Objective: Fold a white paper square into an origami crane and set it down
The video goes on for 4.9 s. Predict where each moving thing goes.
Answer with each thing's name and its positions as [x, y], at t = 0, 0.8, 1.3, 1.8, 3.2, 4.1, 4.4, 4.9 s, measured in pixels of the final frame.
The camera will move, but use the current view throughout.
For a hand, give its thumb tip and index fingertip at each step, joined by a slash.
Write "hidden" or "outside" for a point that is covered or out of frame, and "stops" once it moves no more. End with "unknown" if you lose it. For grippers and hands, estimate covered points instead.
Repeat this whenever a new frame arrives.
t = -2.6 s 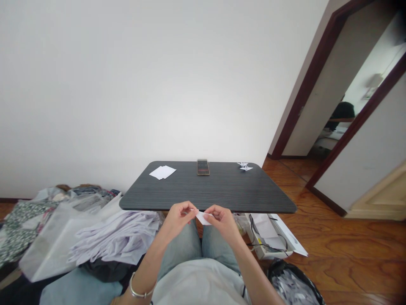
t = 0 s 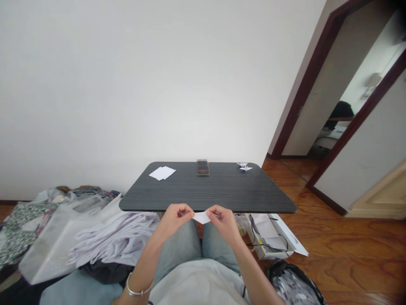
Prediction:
left hand: [196, 213]/[194, 219] [194, 206]/[196, 214] [193, 205]/[193, 215] [204, 215]/[202, 214] [203, 213]/[202, 212] [203, 212]/[205, 210] [203, 212]/[206, 213] [201, 210]/[203, 213]
right hand: [207, 212]/[205, 217] [206, 211]/[205, 215] [206, 213]/[205, 217] [209, 209]/[209, 214] [210, 206]/[212, 212] [208, 211]/[208, 212] [207, 213]/[208, 214] [212, 209]/[211, 212]

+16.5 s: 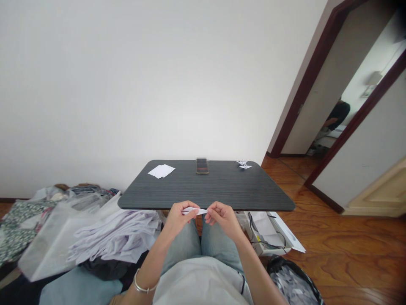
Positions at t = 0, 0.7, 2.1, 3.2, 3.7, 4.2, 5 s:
folded white origami paper: [197, 211] [196, 212] [199, 205] [209, 212] [207, 211] [207, 205] [207, 203]
left hand: [199, 210]/[199, 211] [201, 212]/[201, 216] [197, 204]/[195, 197] [206, 216]/[204, 210] [204, 215]/[205, 216] [204, 213]/[205, 215] [206, 209]/[201, 202]
right hand: [208, 209]/[207, 214] [204, 212]/[204, 217] [207, 208]/[209, 216] [212, 211]/[209, 215] [210, 214]/[207, 218] [210, 211]/[211, 215] [208, 209]/[215, 209]

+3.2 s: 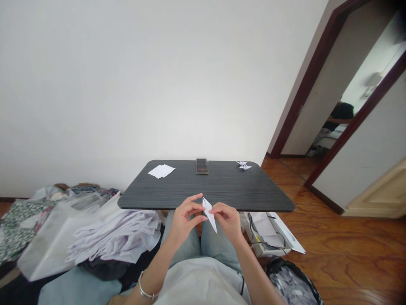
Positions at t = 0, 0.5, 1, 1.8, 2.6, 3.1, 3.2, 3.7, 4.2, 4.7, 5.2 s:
folded white origami paper: [209, 213] [207, 211] [207, 206] [207, 204] [204, 205] [203, 206] [202, 206] [201, 210] [201, 211] [203, 212] [202, 206]
left hand: [206, 217]/[204, 210] [204, 216]/[206, 216] [204, 213]/[205, 216] [206, 210]/[201, 202] [206, 210]/[204, 203] [206, 210]/[205, 209] [206, 209]/[204, 208] [202, 204]/[204, 208] [202, 204]/[199, 213] [203, 208]/[203, 205] [202, 207]/[200, 203]
right hand: [212, 212]/[209, 216] [210, 215]/[207, 219] [210, 212]/[211, 216] [208, 209]/[216, 210] [208, 209]/[207, 213] [206, 210]/[206, 215] [206, 209]/[206, 213] [203, 213]/[206, 220] [202, 213]/[204, 221] [206, 211]/[204, 218] [206, 211]/[206, 209]

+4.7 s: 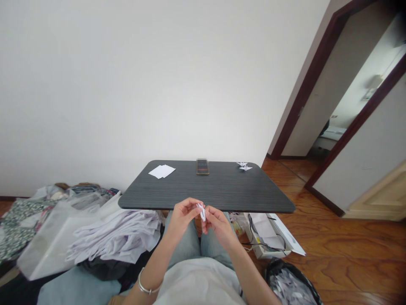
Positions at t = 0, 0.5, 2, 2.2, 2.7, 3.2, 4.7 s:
right hand: [206, 211]/[204, 218] [206, 211]/[206, 209] [203, 214]/[203, 218] [203, 214]/[203, 218] [205, 210]/[205, 213] stops

